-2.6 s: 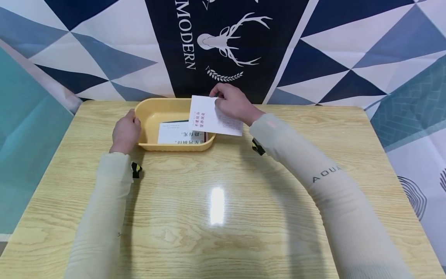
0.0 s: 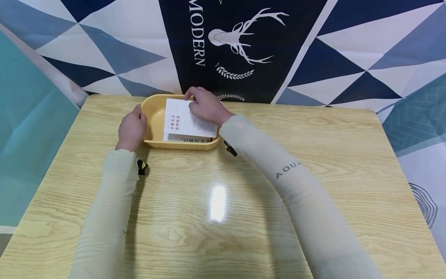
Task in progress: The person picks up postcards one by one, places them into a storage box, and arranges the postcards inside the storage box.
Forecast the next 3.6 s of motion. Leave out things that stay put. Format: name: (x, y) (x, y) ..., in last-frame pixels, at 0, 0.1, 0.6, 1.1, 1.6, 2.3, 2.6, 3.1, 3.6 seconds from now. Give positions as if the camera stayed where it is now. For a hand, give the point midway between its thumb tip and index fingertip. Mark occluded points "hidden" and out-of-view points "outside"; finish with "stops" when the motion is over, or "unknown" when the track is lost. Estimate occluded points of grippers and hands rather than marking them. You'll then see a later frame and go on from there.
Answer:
white postcard with red text: (192, 119) (191, 120) (189, 126) (187, 130) (187, 132) (186, 133) (186, 133) (187, 132) hidden
right hand: (196, 101) (196, 102) (194, 110) (193, 116) (192, 118) (191, 121) stops

